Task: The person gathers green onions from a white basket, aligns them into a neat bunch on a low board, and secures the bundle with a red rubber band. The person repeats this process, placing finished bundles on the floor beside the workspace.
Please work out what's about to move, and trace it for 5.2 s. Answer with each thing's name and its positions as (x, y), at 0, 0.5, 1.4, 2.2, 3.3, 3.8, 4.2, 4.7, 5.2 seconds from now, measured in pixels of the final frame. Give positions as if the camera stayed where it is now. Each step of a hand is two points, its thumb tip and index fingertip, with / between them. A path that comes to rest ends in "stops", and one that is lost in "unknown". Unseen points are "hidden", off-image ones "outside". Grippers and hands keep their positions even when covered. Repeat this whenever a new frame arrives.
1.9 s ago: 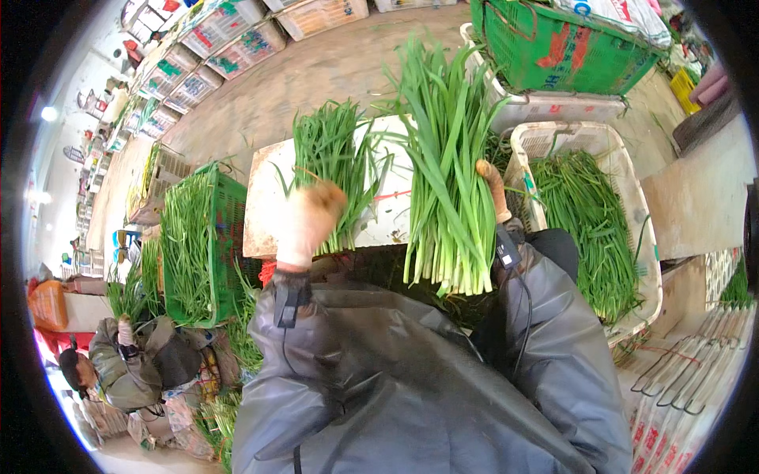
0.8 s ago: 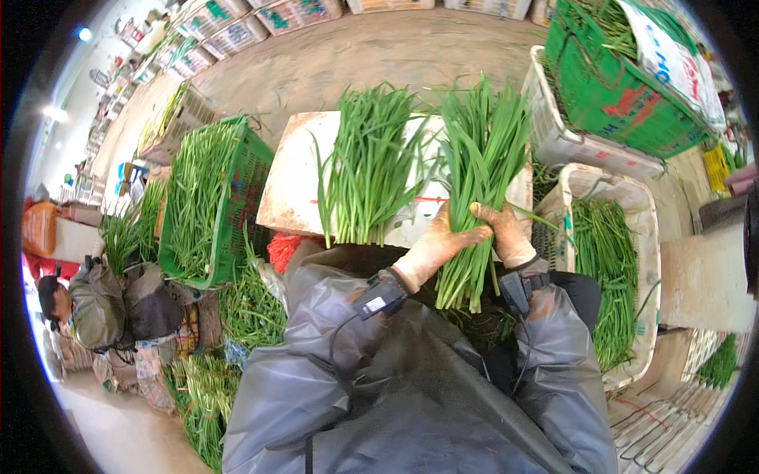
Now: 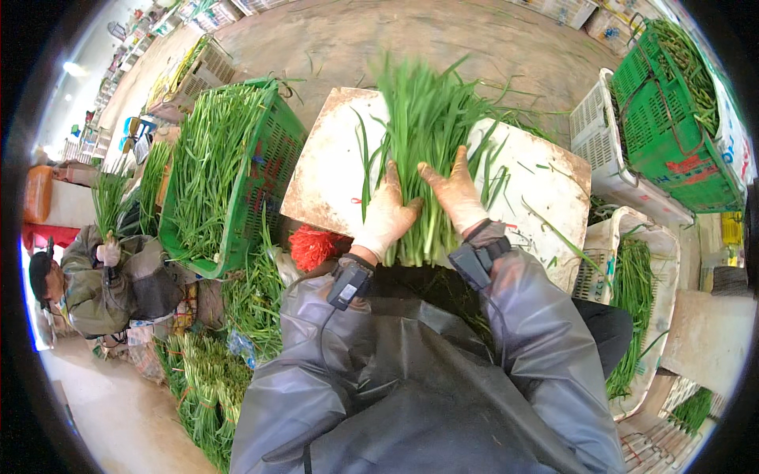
red tie band: (499, 223) (499, 223) (499, 223) (499, 223) (499, 223) (472, 199) (465, 212) (502, 229) (473, 221)
left hand: (419, 199)/(388, 158) (409, 193)/(384, 173) (414, 184)/(390, 169) (438, 216)/(392, 159) (436, 219)/(388, 160) (437, 222)/(396, 161) (432, 218)/(393, 158) stops
right hand: (418, 168)/(468, 148) (450, 186)/(475, 161) (438, 200)/(450, 183) (471, 229)/(481, 227) (428, 230)/(432, 232) (466, 217)/(473, 212) (473, 213)/(476, 205) (451, 234)/(452, 230) (438, 233)/(443, 229)

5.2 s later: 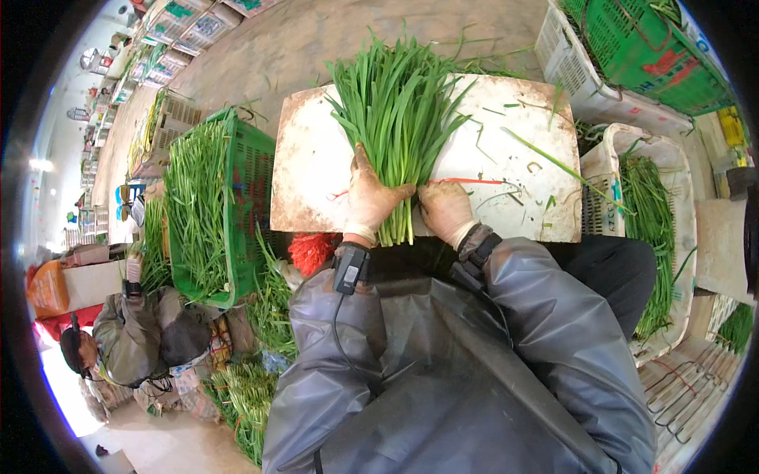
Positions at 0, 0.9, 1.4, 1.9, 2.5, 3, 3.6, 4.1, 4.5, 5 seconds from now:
bunch of green onions: (395, 140) (399, 139) (401, 135) (405, 135) (419, 137) (414, 149) (414, 149) (414, 149) (414, 149) (433, 144)
red tie band: (451, 181) (441, 180) (439, 183) (425, 179) (404, 176) (387, 173) (383, 173) (388, 169) (406, 157) (446, 148)
left hand: (410, 189)/(354, 146) (422, 192)/(357, 147) (420, 192)/(358, 146) (427, 197)/(369, 146) (429, 191)/(382, 157) (363, 187)/(331, 183) (367, 207)/(372, 204) (370, 201)/(368, 198) (379, 189)/(381, 190) (420, 186)/(422, 187)
right hand: (423, 204)/(428, 198) (458, 175)/(464, 170) (459, 180)/(461, 175) (427, 167)/(422, 163) (415, 184)/(417, 178) (418, 175)/(421, 170) (417, 175)/(422, 172) (417, 176)/(422, 172) (422, 167)/(427, 167) (460, 157)/(460, 158)

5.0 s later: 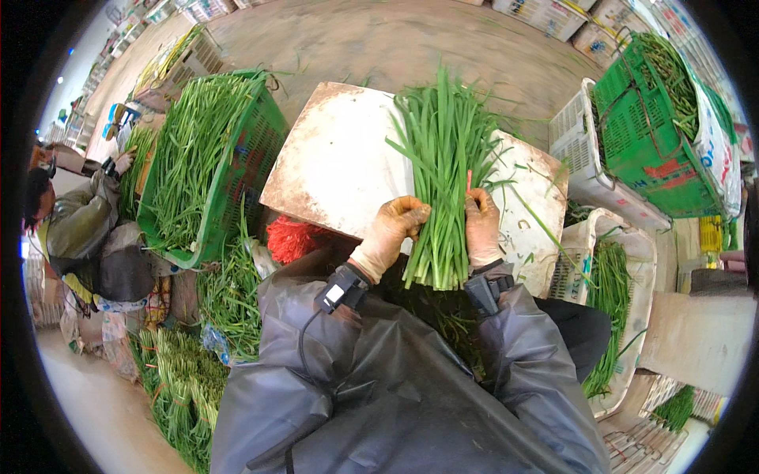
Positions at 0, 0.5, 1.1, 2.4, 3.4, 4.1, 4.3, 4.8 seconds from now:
red tie band: (468, 185) (457, 190) (443, 198) (443, 207) (443, 207) (461, 201) (453, 210) (462, 216)
left hand: (426, 210)/(426, 212) (442, 221)/(431, 223) (444, 223)/(435, 222) (438, 210)/(429, 203) (439, 206)/(439, 206) (462, 207)/(459, 192) (455, 228)/(462, 197) (452, 227)/(456, 203)
right hand: (465, 197)/(464, 198) (455, 202)/(457, 201) (445, 210)/(451, 208) (451, 216)/(456, 216) (447, 214)/(452, 213) (458, 208)/(459, 206) (461, 204)/(458, 205) (486, 214)/(480, 214)

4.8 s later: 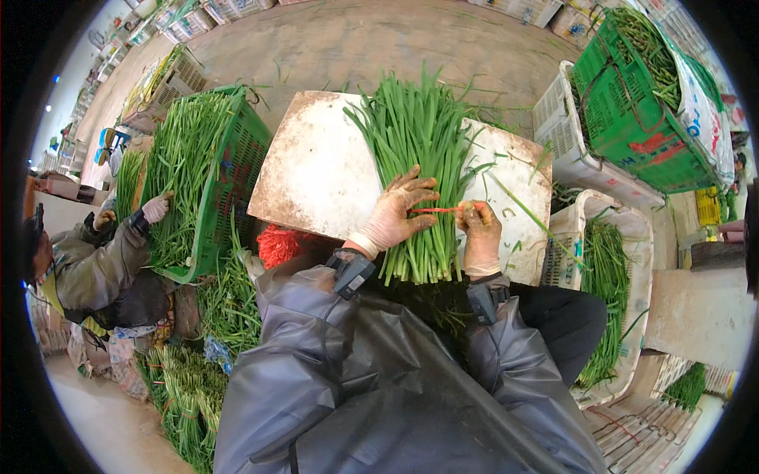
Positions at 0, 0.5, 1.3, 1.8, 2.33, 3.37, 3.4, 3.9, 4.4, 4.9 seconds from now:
bunch of green onions: (419, 173) (420, 171) (414, 179) (413, 179) (410, 178) (393, 185) (393, 186) (388, 185) (392, 182) (403, 192)
red tie band: (441, 210) (445, 204) (419, 211) (419, 211) (419, 211) (401, 221) (400, 222) (391, 222) (417, 276) (417, 276)
left hand: (433, 221)/(435, 198) (433, 207)/(433, 201) (421, 241)/(382, 190) (417, 245)/(380, 198) (415, 229)/(378, 195) (404, 230)/(396, 210) (404, 232)/(396, 211) (399, 235)/(386, 210) (405, 233)/(389, 207) (407, 252)/(397, 219)
right hand: (468, 205)/(462, 206) (454, 192)/(452, 196) (437, 240)/(440, 242) (433, 244)/(438, 244) (433, 208)/(436, 212) (419, 232)/(421, 207) (419, 232)/(421, 207) (408, 222)/(421, 206) (417, 205)/(429, 202) (442, 168)/(472, 159)

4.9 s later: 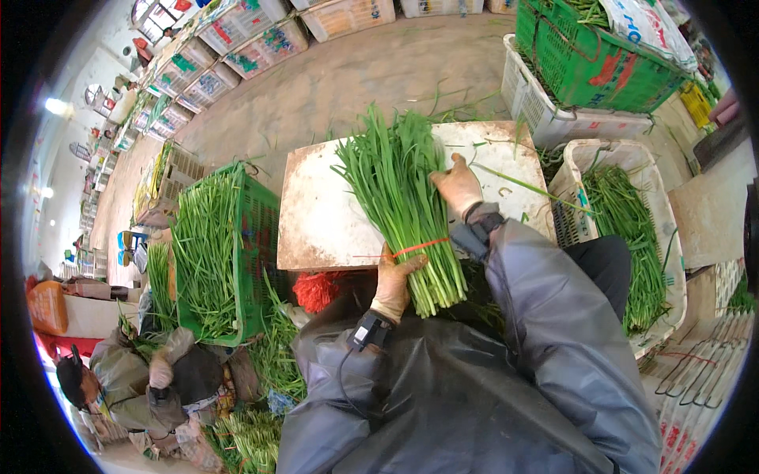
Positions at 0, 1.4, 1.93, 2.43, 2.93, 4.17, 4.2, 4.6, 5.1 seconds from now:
bunch of green onions: (404, 207) (453, 195) (453, 196) (461, 197) (464, 199) (429, 194) (429, 195) (445, 175) (387, 140)
left hand: (423, 257)/(407, 232) (429, 292)/(436, 243) (430, 292)/(433, 245) (438, 288)/(439, 241) (440, 288)/(443, 242) (427, 255)/(435, 231) (428, 254)/(435, 230) (453, 250)/(430, 199) (425, 207)/(411, 170)
right hand: (432, 175)/(456, 158) (537, 135)/(531, 128) (542, 148)/(545, 142) (499, 195)/(496, 182) (499, 204)/(502, 196) (483, 210)/(483, 204) (471, 224)/(473, 210) (453, 190)/(447, 174) (437, 183)/(438, 125)

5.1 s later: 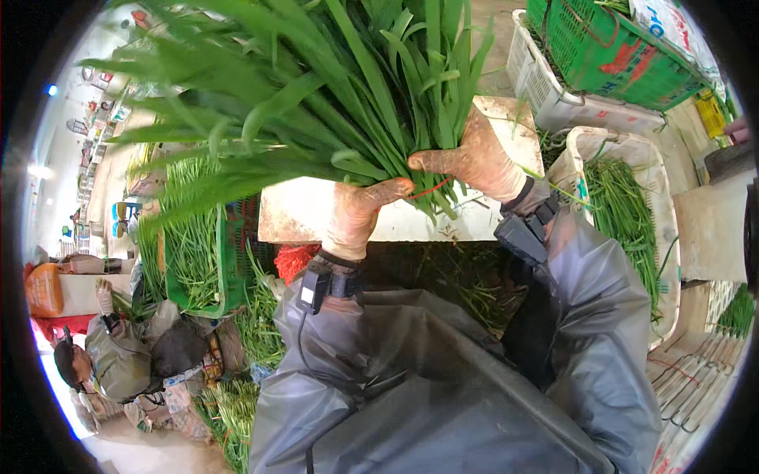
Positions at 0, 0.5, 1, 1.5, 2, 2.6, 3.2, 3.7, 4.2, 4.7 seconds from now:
bunch of green onions: (362, 113) (373, 106) (387, 104) (373, 148) (358, 171) (356, 174) (360, 176) (358, 180) (353, 174) (356, 174)
red tie band: (427, 191) (427, 191) (427, 191) (427, 191) (427, 191) (427, 191) (427, 191) (427, 191) (370, 197) (368, 194)
left hand: (401, 188)/(390, 146) (402, 164)/(398, 149) (404, 160)/(396, 134) (356, 147)/(360, 134) (352, 173)/(357, 175) (413, 201)/(414, 189) (402, 211)/(401, 197) (330, 182)/(327, 172) (344, 201)/(346, 199) (357, 202)/(345, 197)
right hand: (413, 164)/(421, 97) (414, 159)/(415, 128) (414, 160)/(409, 121) (416, 136)/(404, 113) (435, 220)/(422, 203) (433, 222)/(430, 219) (463, 238)/(459, 227) (481, 269)/(486, 262) (420, 191)/(413, 185) (407, 179)/(410, 181)

